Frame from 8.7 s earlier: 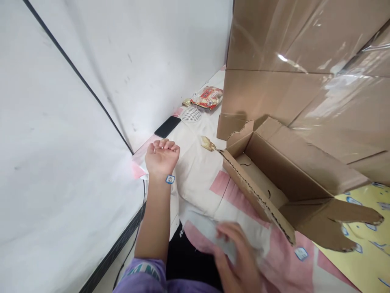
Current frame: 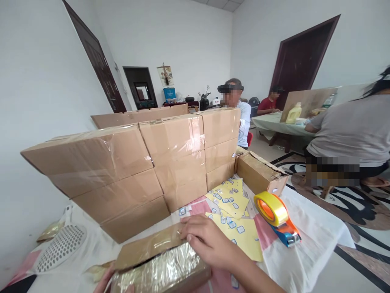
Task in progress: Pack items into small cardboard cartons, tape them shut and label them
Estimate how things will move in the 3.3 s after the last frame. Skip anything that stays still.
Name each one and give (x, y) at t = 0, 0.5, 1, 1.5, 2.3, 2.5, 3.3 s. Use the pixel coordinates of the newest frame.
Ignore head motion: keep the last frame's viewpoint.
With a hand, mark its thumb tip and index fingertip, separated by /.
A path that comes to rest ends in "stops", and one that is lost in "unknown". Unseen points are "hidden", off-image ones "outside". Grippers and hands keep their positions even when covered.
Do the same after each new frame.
small cardboard carton with taped flaps: (160, 265) (164, 263) (165, 265) (164, 282) outside stops
orange and blue tape dispenser with yellow roll: (275, 217) (275, 217) (277, 219) (283, 228) outside outside outside
right hand: (187, 237)/(176, 243) (229, 219)/(225, 210) (270, 199)/(267, 203) (275, 213)/(271, 209) unknown

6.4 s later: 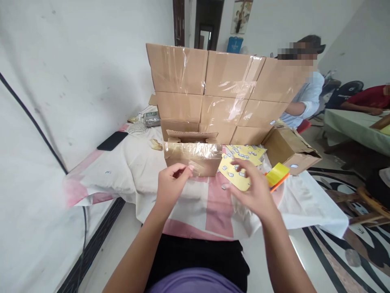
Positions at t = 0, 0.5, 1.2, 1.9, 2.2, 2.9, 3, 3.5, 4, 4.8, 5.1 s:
strip of clear tape: (210, 175) (207, 172) (205, 144) (204, 134) (200, 134) (198, 139) (198, 139) (198, 144) stops
left hand: (191, 167)/(190, 177) (200, 176)/(203, 170) (191, 154)/(188, 141) (191, 146)/(192, 143) (193, 143)/(194, 124) (182, 144)/(188, 138) (181, 145)/(188, 138) (181, 140)/(183, 133) (180, 146)/(183, 136) (188, 164)/(197, 156) (189, 162)/(190, 145)
right hand: (228, 180)/(235, 162) (215, 172)/(210, 169) (214, 124)/(220, 110) (219, 102)/(208, 104) (214, 109)/(205, 109) unknown

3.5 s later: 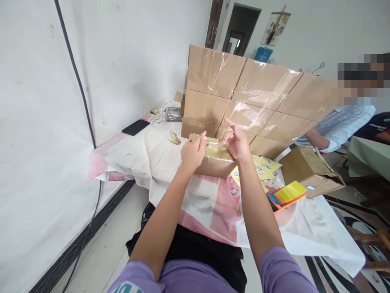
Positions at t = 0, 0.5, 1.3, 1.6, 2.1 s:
left hand: (204, 138)/(205, 132) (202, 143)/(206, 134) (206, 161)/(215, 156) (207, 160)/(211, 144) (207, 159)/(211, 147)
right hand: (236, 124)/(226, 119) (217, 131)/(216, 125) (216, 141)/(217, 128) (222, 136)/(226, 124) (225, 132)/(232, 118)

